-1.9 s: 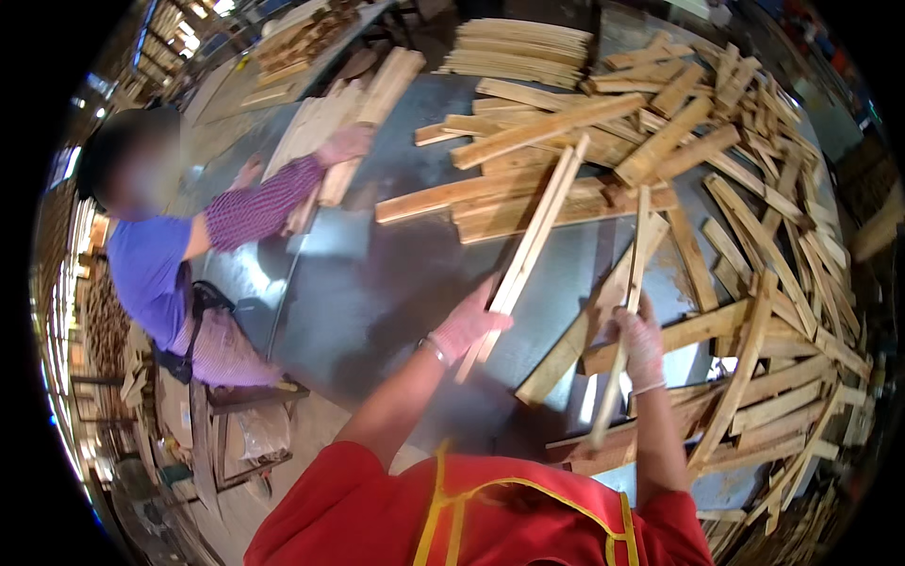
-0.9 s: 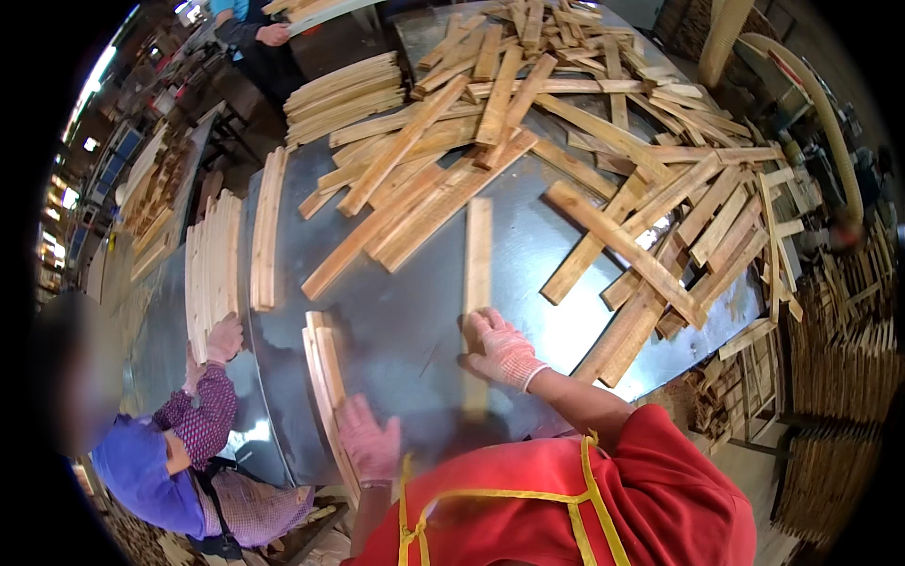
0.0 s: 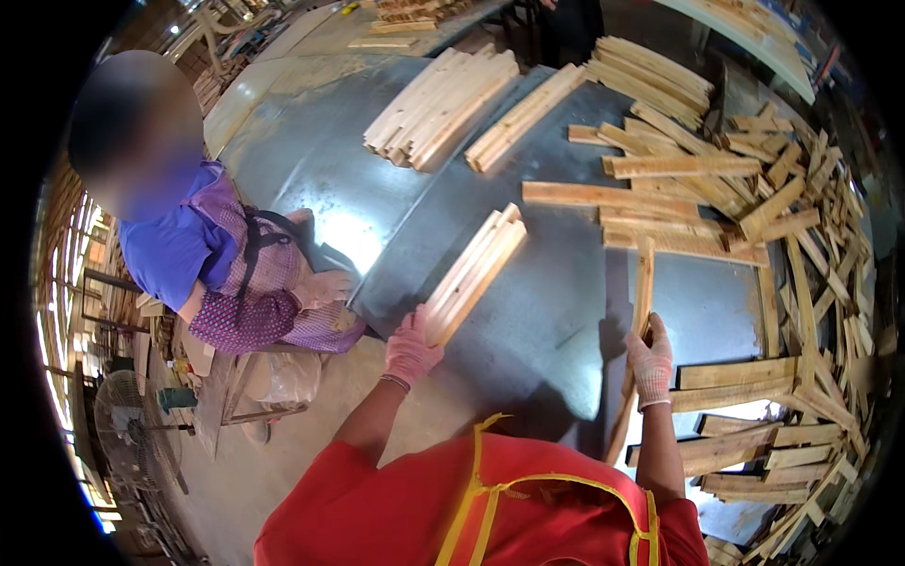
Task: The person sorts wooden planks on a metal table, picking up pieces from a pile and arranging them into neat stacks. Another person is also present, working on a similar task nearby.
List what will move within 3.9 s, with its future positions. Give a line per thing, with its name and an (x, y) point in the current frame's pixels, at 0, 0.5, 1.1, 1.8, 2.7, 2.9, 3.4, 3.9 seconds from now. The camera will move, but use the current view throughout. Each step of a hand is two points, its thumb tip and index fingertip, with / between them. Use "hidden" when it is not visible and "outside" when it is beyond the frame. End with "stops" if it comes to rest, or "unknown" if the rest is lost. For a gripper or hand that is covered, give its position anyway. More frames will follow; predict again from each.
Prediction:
small bunch of wooden planks: (464, 276) (474, 293) (457, 294) (453, 289) (459, 294) (459, 294) (459, 294) (450, 300)
pale wooden plank: (478, 283) (481, 300) (469, 304) (464, 296) hidden hidden hidden hidden
brown wooden plank: (638, 340) (489, 313) (478, 311) (472, 301) hidden hidden hidden hidden
long wooden plank: (772, 394) (772, 394) (638, 393) (478, 307) (473, 308) (473, 308) (473, 308) hidden
wooden plank: hidden (724, 384) (723, 364) (585, 336) (479, 312) (479, 312) (479, 312) hidden
orange-brown wooden plank: hidden hidden (780, 366) (780, 366) (780, 366) (780, 366) (642, 359) (491, 318)
wooden plank: hidden hidden hidden hidden (715, 452) (695, 460) (670, 413) (505, 322)
left hand: (438, 345)/(416, 305) (448, 358)/(435, 318) (576, 413)/(599, 374) (441, 362)/(420, 329) (561, 399)/(575, 358) (631, 386)/(653, 343) (547, 424)/(558, 405) (468, 409)/(452, 362)
right hand: (630, 335)/(651, 315) (476, 346)/(481, 320) (699, 381)/(702, 339) (595, 307)/(588, 308) (668, 408)/(687, 397) (734, 428)/(755, 439) (682, 397)/(705, 381) (513, 296)/(529, 271)

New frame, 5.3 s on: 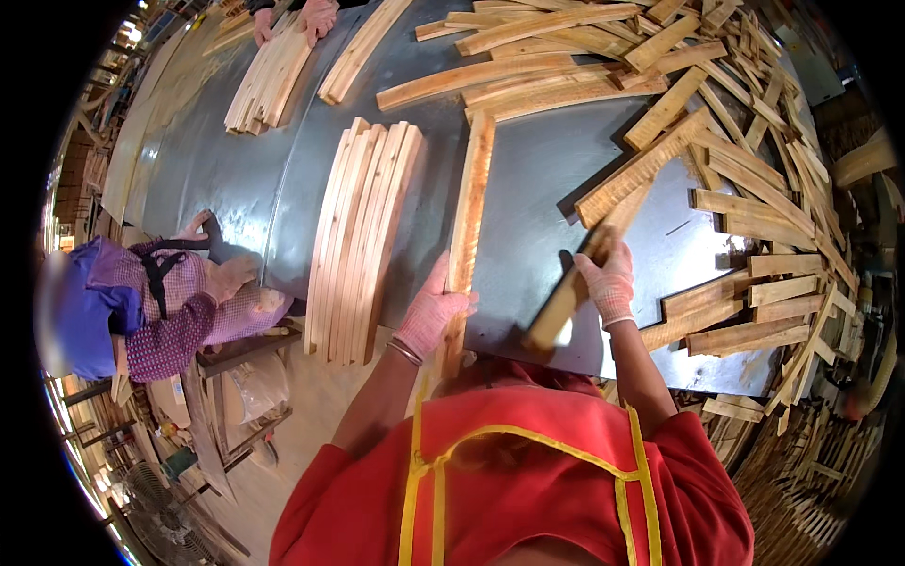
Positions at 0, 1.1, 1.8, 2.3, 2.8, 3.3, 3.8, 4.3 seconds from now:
small bunch of wooden planks: (332, 233) (332, 233) (332, 233) (282, 299) (277, 279) (221, 190) stops
wooden plank: (465, 241) (404, 259) (404, 259) (320, 269) hidden hidden hidden hidden
wooden plank: (587, 269) (707, 447) hidden hidden hidden hidden hidden hidden
rough-sawn wooden plank: (651, 163) (602, 201) (625, 177) (379, 237) (379, 237) (353, 208) (381, 220) (281, 232)
knotted wooden plank: hidden (613, 276) (613, 276) (593, 264) (599, 228) hidden hidden hidden
wooden plank: hidden hidden hidden (591, 131) (591, 131) (575, 128) (454, 221) (316, 235)
wooden plank: hidden hidden hidden (457, 99) (457, 99) (457, 99) (457, 99) (436, 104)
left hand: (468, 298)/(458, 255) (584, 241)/(580, 201) (554, 266)/(550, 250) (399, 336)/(374, 311) (357, 321)/(339, 295) (337, 307)/(316, 282) (401, 283)/(406, 271) (332, 299)/(320, 297)
right hand: (581, 259)/(617, 228) (692, 440)/(688, 443) (721, 391)/(724, 382) (601, 255)/(588, 230) (601, 203)/(604, 193) (572, 156)/(574, 114) (448, 206)/(452, 210) (402, 145)/(404, 98)

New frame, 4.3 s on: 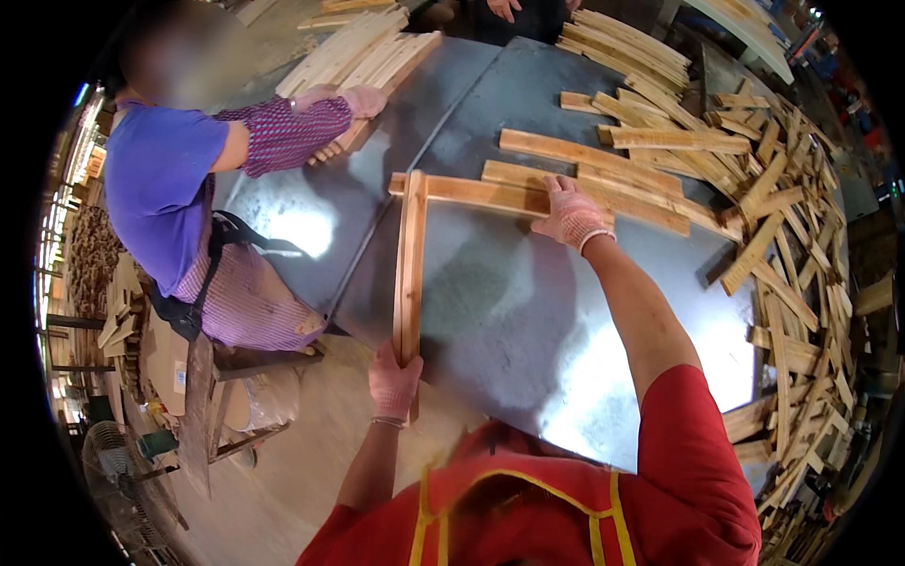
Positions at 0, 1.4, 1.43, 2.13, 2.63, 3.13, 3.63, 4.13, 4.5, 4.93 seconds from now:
rough-sawn wooden plank: (404, 283) (495, 266) (489, 270) (423, 256) hidden hidden hidden hidden hidden hidden
wooden plank: (414, 283) (496, 268) (492, 271) (442, 259) hidden hidden hidden hidden hidden hidden
wooden plank: (580, 194) (507, 271) (505, 273) (452, 262) hidden hidden hidden hidden hidden hidden
long orange wooden plank: (495, 197) (589, 301) (575, 303) (491, 310) (420, 257) (427, 236) (425, 256) stops
wooden plank: hidden hidden hidden hidden (783, 331) (760, 300) (735, 346) (634, 382) (576, 329) (504, 264)
reddish wooden plank: hidden hidden hidden hidden hidden hidden hidden (748, 349) (607, 344) (504, 287)
left hand: (417, 357)/(401, 350) (469, 303)/(500, 296) (465, 306)/(493, 301) (439, 341)/(432, 308) (394, 318)/(398, 294) (422, 324)/(415, 293) (601, 386)/(620, 340) (534, 424)/(545, 399) (531, 403)/(526, 369) (484, 335)/(470, 296)
right hand: (537, 224)/(550, 175) (590, 312)/(589, 296) (574, 308)/(572, 293) (491, 311)/(495, 316) (432, 311)/(440, 291) (709, 288)/(724, 262) (676, 348)/(676, 327) (730, 343)/(733, 319) (609, 299)/(607, 299) (684, 289)/(672, 290)

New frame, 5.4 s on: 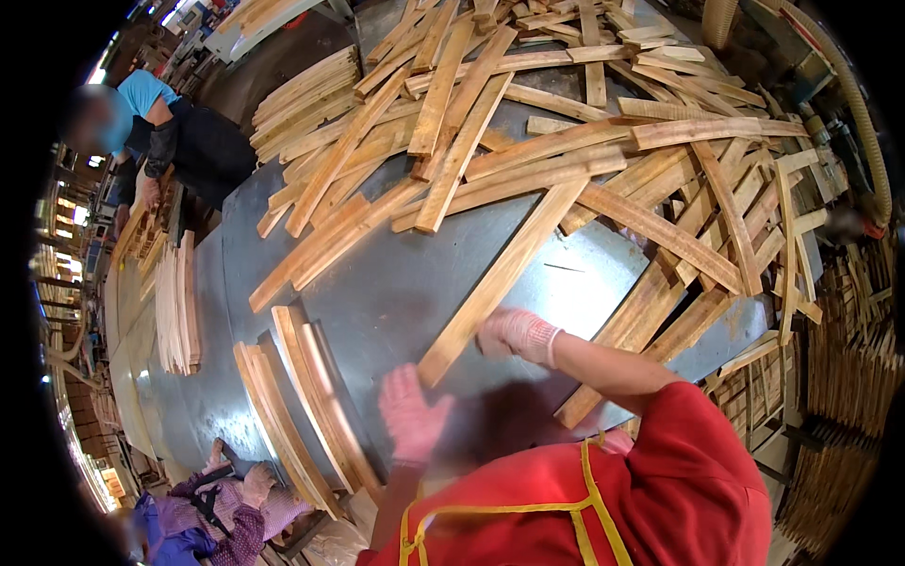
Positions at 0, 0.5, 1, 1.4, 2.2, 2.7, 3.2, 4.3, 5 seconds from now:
wooden plank: (311, 396) (311, 396) (323, 392) (307, 395) (327, 412) (330, 393) (319, 404) hidden hidden
pale wooden plank: (502, 279) (421, 342) (302, 385) (293, 393) (318, 410) (319, 394) (311, 401) hidden hidden
wooden plank: (665, 233) (478, 221) (408, 365) (374, 398) (347, 395) (347, 388) (331, 398) hidden hidden
pale wooden plank: hidden hidden hidden hidden (637, 256) (611, 258) (429, 378) (464, 292) (376, 394)
wooden plank: hidden hidden hidden hidden hidden hidden hidden (497, 279) (382, 389)
left hand: (440, 401)/(400, 367) (405, 427)/(381, 404) (354, 434)/(326, 420) (370, 452)/(334, 427) (368, 434)/(328, 431) (386, 431)/(351, 431) (422, 442)/(387, 427) (496, 364)/(448, 344) (418, 446)/(386, 430)
right hand: (484, 309)/(483, 309) (530, 241)/(523, 210) (418, 382)/(420, 370) (379, 416)/(390, 406) (455, 332)/(456, 296) (613, 261)/(611, 215) (431, 378)/(435, 350) (522, 347)/(513, 307) (523, 282)/(553, 240)

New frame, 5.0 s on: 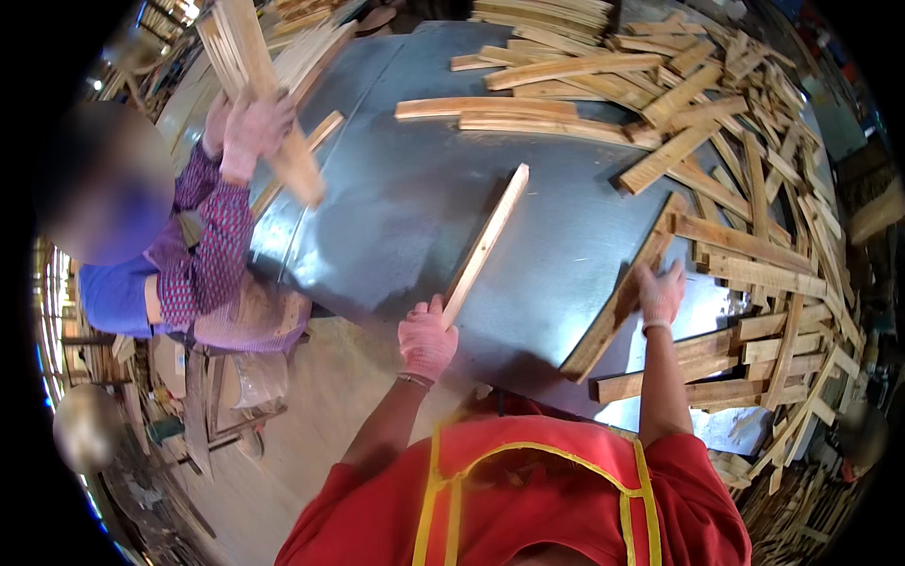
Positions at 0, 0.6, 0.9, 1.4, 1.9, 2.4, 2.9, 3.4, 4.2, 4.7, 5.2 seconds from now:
pale wooden plank: (478, 255) (465, 262) (444, 248) (420, 208) (427, 231) (409, 237) (395, 241) (425, 238) (377, 251) (382, 257) hidden
wooden plank: (485, 255) (475, 264) (453, 253) (430, 213) (435, 235) (418, 240) hidden hidden hidden hidden hidden
brown wooden plank: (625, 293) (486, 266) (464, 260) (434, 219) (441, 240) (425, 244) hidden hidden hidden hidden hidden
reddish wooden plank: (742, 243) (742, 243) (742, 243) (742, 243) (591, 217) (432, 252) (422, 253) (444, 249) (406, 260) hidden hidden
wooden plank: hidden hidden (759, 220) (760, 220) (696, 279) (503, 289) (424, 258) (451, 259) (416, 277) hidden hidden
wooden plank: (764, 276) (764, 276) (764, 276) (764, 276) (764, 276) (764, 276) (764, 276) (680, 250) (489, 273) (422, 268) (452, 255)
wooden plank: hidden hidden hidden hidden hidden hidden hidden (793, 307) (504, 280) (430, 278) (464, 268)
pair of wooden planks: hidden hidden hidden hidden hidden hidden (761, 223) (761, 223) (761, 223) (761, 223) (746, 202)
left hand: (455, 331)/(438, 296) (460, 327)/(455, 293) (441, 300)/(420, 270) (421, 277)/(392, 237) (537, 276)/(531, 260) (400, 352)/(375, 322) (388, 342)/(357, 300) (570, 298)/(572, 249) (344, 325)/(345, 308) (358, 330)/(350, 314) (535, 324)/(532, 280)
right hand: (641, 267)/(679, 257) (478, 282)/(490, 261) (471, 283)/(477, 263) (729, 222)/(744, 193) (677, 269)/(676, 260) (502, 276)/(507, 260) (560, 241)/(568, 217) (775, 339)/(800, 327) (485, 284)/(491, 279) (451, 271)/(479, 242) (715, 273)/(746, 253)

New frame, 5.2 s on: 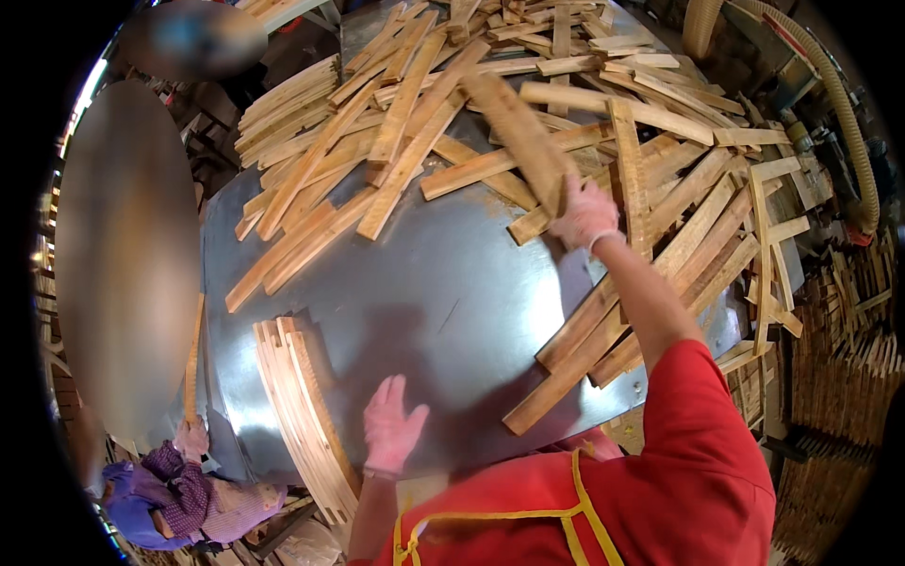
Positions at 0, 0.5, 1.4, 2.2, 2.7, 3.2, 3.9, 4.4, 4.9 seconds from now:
pair of wooden planks: (526, 141) (448, 263) (346, 403) (320, 418) (320, 418) hidden hidden hidden hidden
wooden plank: (632, 191) (621, 209) (391, 379) (322, 420) stops
pale wooden plank: hidden hidden hidden (598, 170) (581, 220) (411, 357) (364, 407) (371, 388) (391, 388)
wooden plank: hidden hidden hidden (626, 177) (622, 219) (500, 346) (372, 406) (379, 382) (399, 381)
pale wooden plank: hidden hidden hidden hidden hidden hidden (593, 181) (569, 203) (389, 401)
left hand: (422, 411)/(394, 379) (475, 361)/(437, 321) (391, 453)/(367, 442) (399, 442)/(360, 417) (538, 327)/(509, 287) (430, 447)/(412, 433) (373, 449)/(390, 435) (379, 422)/(410, 410) (402, 421)/(412, 417)
right hand: (553, 232)/(573, 182) (605, 224)/(613, 186) (381, 430)/(381, 398) (574, 205)/(562, 176) (594, 202)/(620, 180) (489, 344)/(492, 324) (470, 290)/(473, 257) (584, 233)/(570, 176) (406, 409)/(410, 370)

